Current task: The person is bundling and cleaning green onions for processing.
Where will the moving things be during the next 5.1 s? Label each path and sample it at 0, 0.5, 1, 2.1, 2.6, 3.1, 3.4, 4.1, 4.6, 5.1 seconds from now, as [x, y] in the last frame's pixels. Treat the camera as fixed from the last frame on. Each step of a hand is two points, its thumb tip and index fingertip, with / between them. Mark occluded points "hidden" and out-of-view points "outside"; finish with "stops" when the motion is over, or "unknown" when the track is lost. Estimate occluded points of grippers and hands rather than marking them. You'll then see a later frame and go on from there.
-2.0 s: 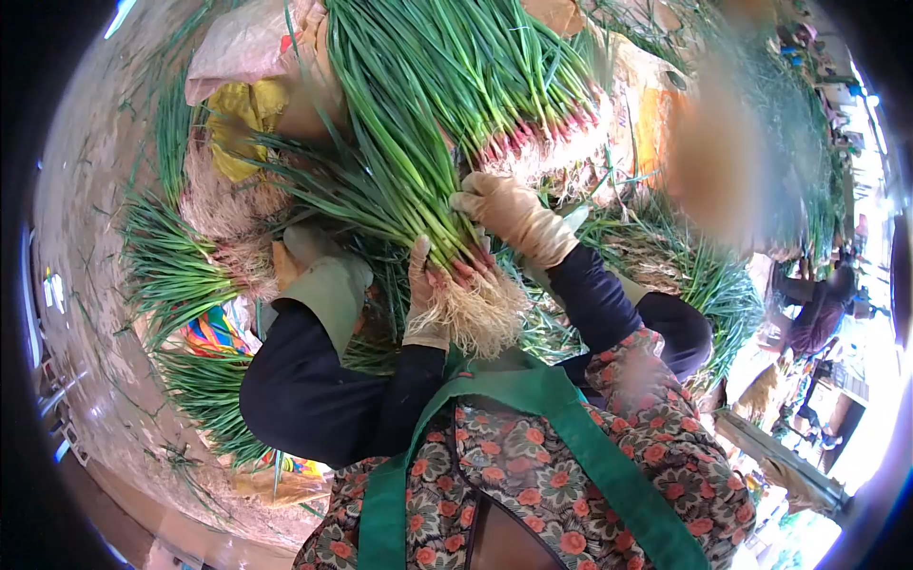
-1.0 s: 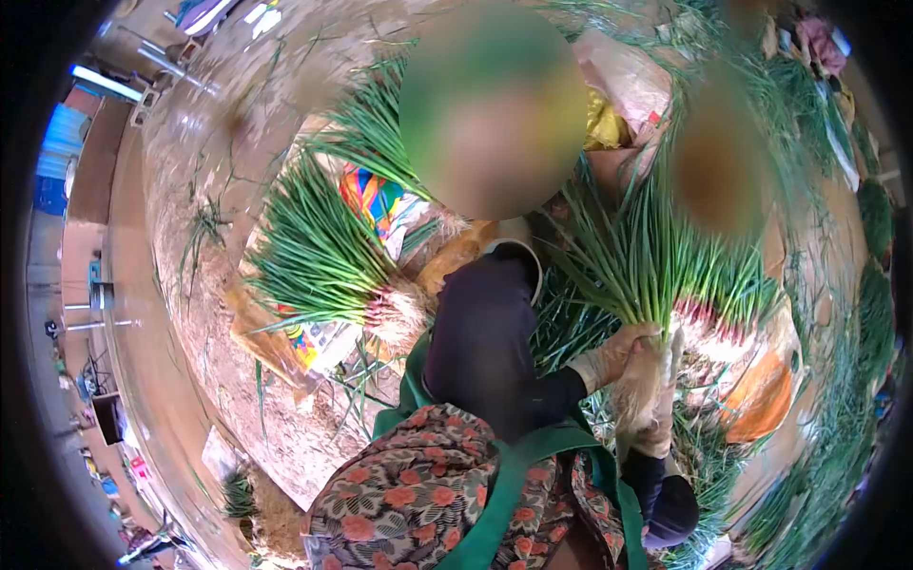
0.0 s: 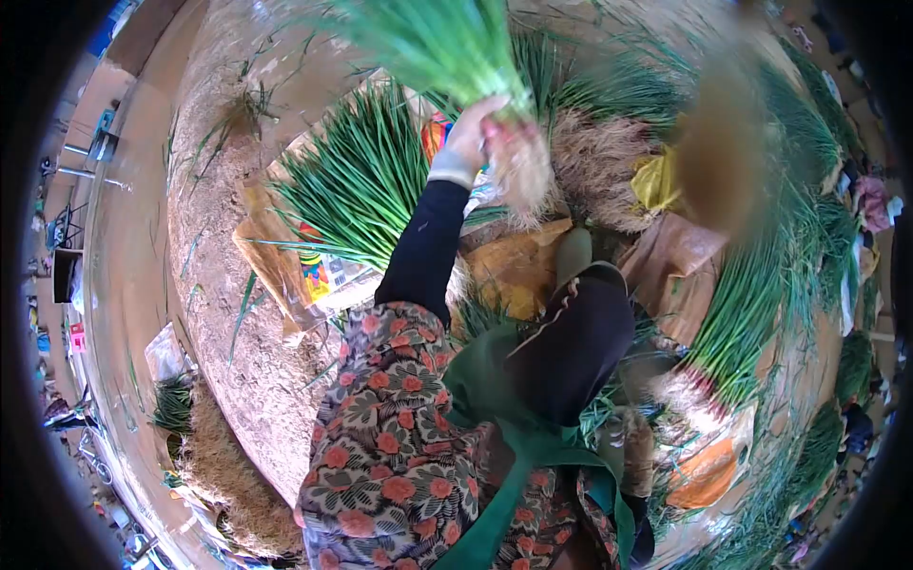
large bunch of green onions: [471, 71] [430, 182] [508, 178] stops
bunch of green onions with roots: hidden hidden hidden [702, 364] [708, 356] [676, 336] [679, 352] [676, 348] [668, 331] [677, 342]
left hand: [506, 101]/[515, 101] [466, 212]/[466, 209] [534, 184]/[551, 159] [683, 386]/[684, 396] [685, 369]/[686, 382] [667, 366]/[665, 366] [664, 373]/[668, 376] [670, 362]/[671, 375] [656, 354]/[654, 356] [661, 354]/[666, 366]
right hand: [624, 419]/[622, 414] [628, 430]/[628, 415] [689, 367]/[694, 374] [686, 379]/[672, 372] [641, 399]/[640, 396] [672, 380]/[672, 378] [676, 380]/[676, 375] [658, 355]/[654, 358] [666, 357]/[664, 364] [681, 351]/[671, 355]

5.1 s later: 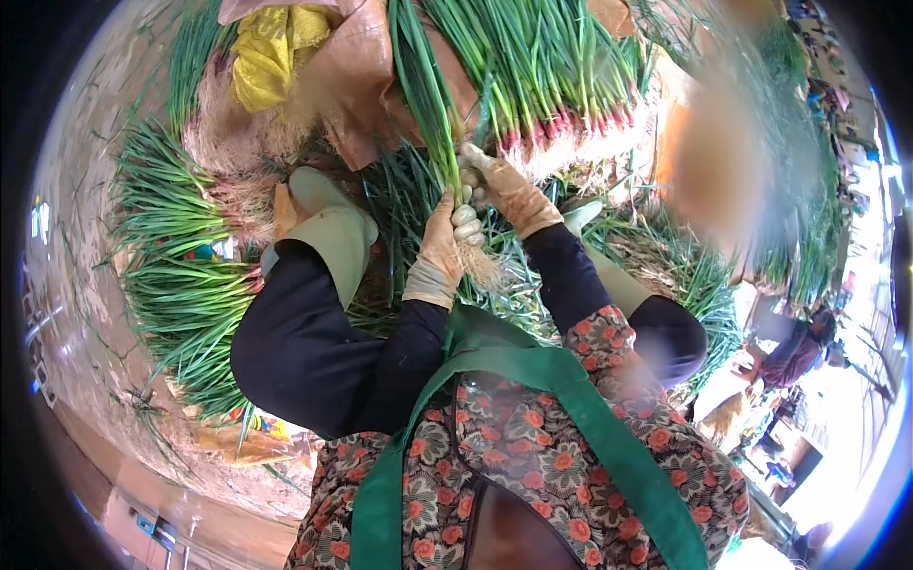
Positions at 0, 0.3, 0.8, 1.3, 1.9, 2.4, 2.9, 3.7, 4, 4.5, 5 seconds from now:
bunch of green onions with roots: [445, 157] [453, 151] [456, 154] [454, 153] [461, 155] [453, 164] [415, 168] [425, 160] [437, 158] [441, 158] [431, 149]
single green onion: hidden hidden [492, 115] [495, 111] [517, 121] [503, 111] [343, 77] hidden hidden hidden hidden
left hand: [446, 188]/[464, 192] [450, 186]/[469, 195] [470, 189]/[493, 199] [469, 187]/[492, 190] [478, 192]/[494, 207] [474, 200]/[478, 198] [430, 199]/[442, 200] [444, 192]/[454, 193] [466, 183]/[465, 179] [457, 186]/[472, 190] [452, 184]/[469, 184]
right hand: [467, 151]/[463, 168] [460, 158]/[451, 165] [466, 180]/[462, 179] [465, 196]/[470, 192] [475, 209]/[478, 205] [491, 171]/[481, 177] [346, 132]/[342, 101] [467, 128]/[480, 131] [463, 174]/[471, 165] [686, 258]/[699, 249] [501, 149]/[515, 148]

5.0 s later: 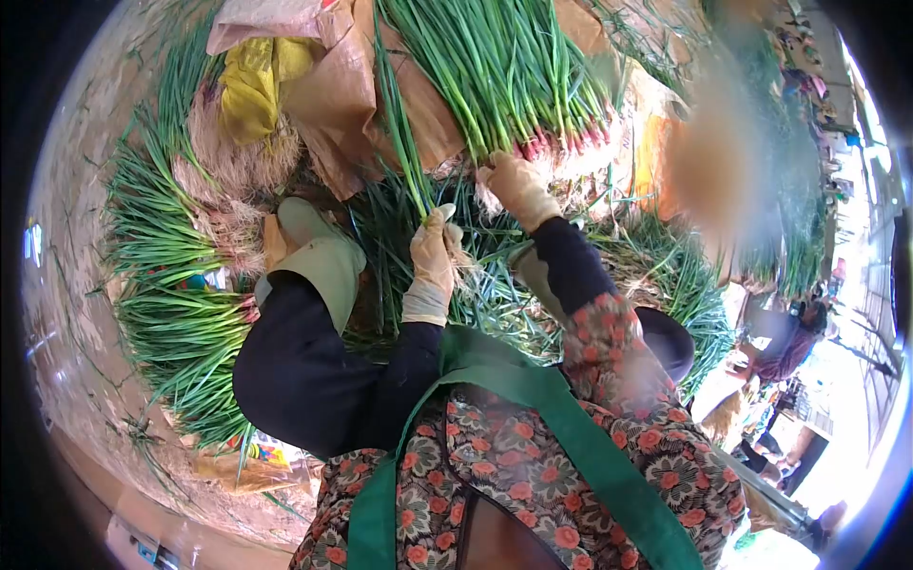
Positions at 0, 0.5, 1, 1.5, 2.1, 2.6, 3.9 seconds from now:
bunch of green onions with roots: [414, 178] [432, 184] [408, 187] [424, 190] [438, 186] [432, 182] [430, 184]
left hand: [436, 212]/[452, 210] [445, 216]/[457, 218] [439, 208]/[447, 215] [448, 213]/[465, 211] [472, 224]/[476, 225] [463, 218]/[465, 226] [468, 211]/[459, 214]
right hand: [481, 175]/[494, 172] [451, 183]/[445, 200] [475, 190]/[482, 183] [481, 236]/[474, 231] [654, 267]/[659, 255] [475, 217]/[477, 222] [486, 204]/[493, 205]

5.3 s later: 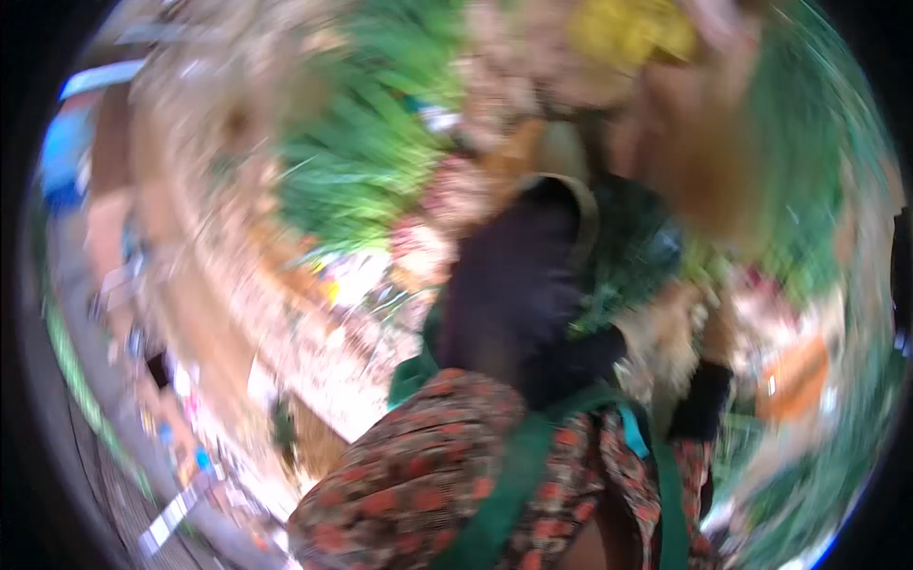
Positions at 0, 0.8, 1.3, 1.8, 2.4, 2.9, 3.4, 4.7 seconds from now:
bunch of green onions with roots: [699, 256] [718, 223] [707, 226] [701, 231] [702, 241] [696, 242] [695, 240] [688, 224]
left hand: [705, 292]/[707, 296] [687, 253]/[692, 251] [672, 239]/[676, 234] [696, 296]/[701, 286] [703, 285]/[701, 285] [693, 288]/[692, 291] [698, 272]/[692, 285] [698, 260]/[706, 258]
right hand: [728, 276]/[719, 266] [661, 289]/[656, 277] [662, 298]/[660, 285] [713, 277]/[698, 266] [721, 271]/[714, 269] [718, 261]/[711, 254] [708, 258]/[706, 260] [683, 307]/[688, 303]

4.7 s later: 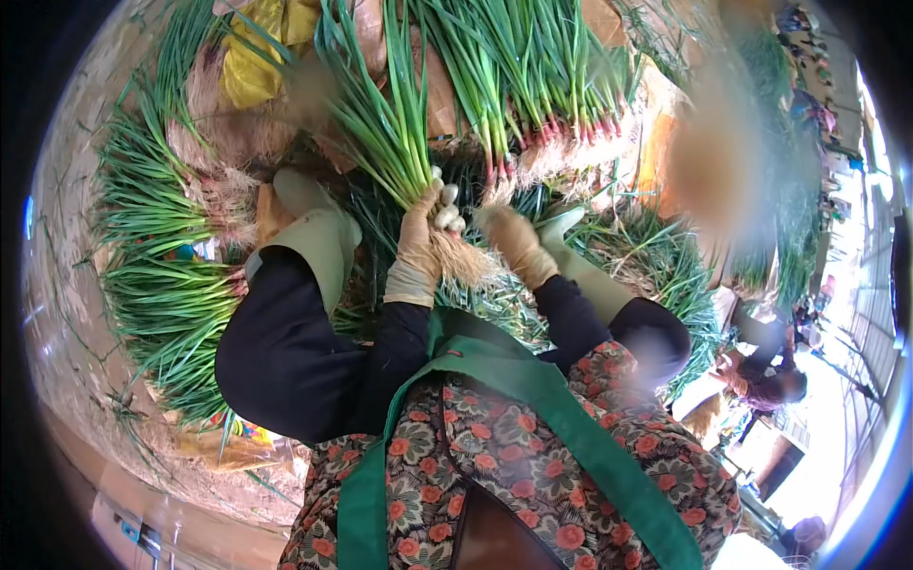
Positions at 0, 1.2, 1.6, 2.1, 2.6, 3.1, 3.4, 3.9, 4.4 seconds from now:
bunch of green onions with roots: [404, 164] [409, 174] [430, 169] [429, 166] [425, 170] [426, 172] [410, 164] [418, 170] [429, 171]
left hand: [435, 183]/[449, 171] [456, 201]/[456, 196] [463, 201]/[468, 196] [463, 192]/[475, 186] [461, 200]/[461, 200] [460, 197]/[462, 198] [430, 187]/[444, 185] [445, 191]/[450, 190] [457, 193]/[465, 191]
right hand: [485, 219]/[489, 211] [466, 191]/[465, 196] [465, 174]/[454, 179] [506, 176]/[521, 169] [482, 219]/[466, 214] [503, 151]/[485, 147] [501, 205]/[493, 209] [471, 216]/[461, 214] [468, 185]/[469, 183]

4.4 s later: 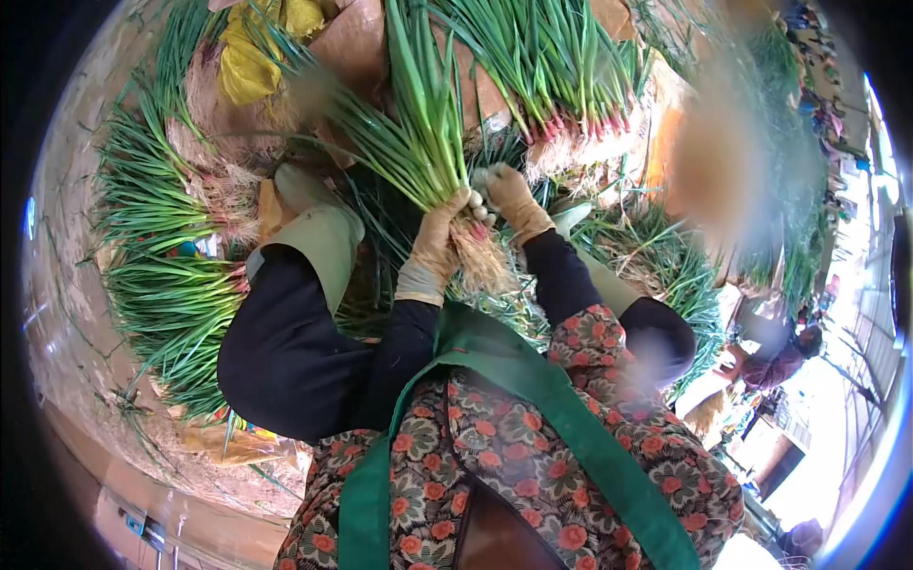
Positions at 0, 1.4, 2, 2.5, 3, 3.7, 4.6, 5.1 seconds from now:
bunch of green onions with roots: [432, 168] [403, 161] [432, 164] [443, 168] stops
left hand: [460, 191]/[469, 190] [450, 187]/[462, 186] [471, 192]/[481, 191] [479, 195]/[487, 201] [475, 193]/[479, 192] [478, 196]/[490, 201] [480, 193]/[485, 195] [465, 188]/[479, 188]
right hand: [473, 181]/[474, 180] [456, 123]/[461, 94] [542, 199]/[531, 192] [547, 201]/[544, 185] [517, 152]/[501, 156] [484, 172]/[492, 168] [490, 173]/[494, 164] [496, 181]/[480, 187]

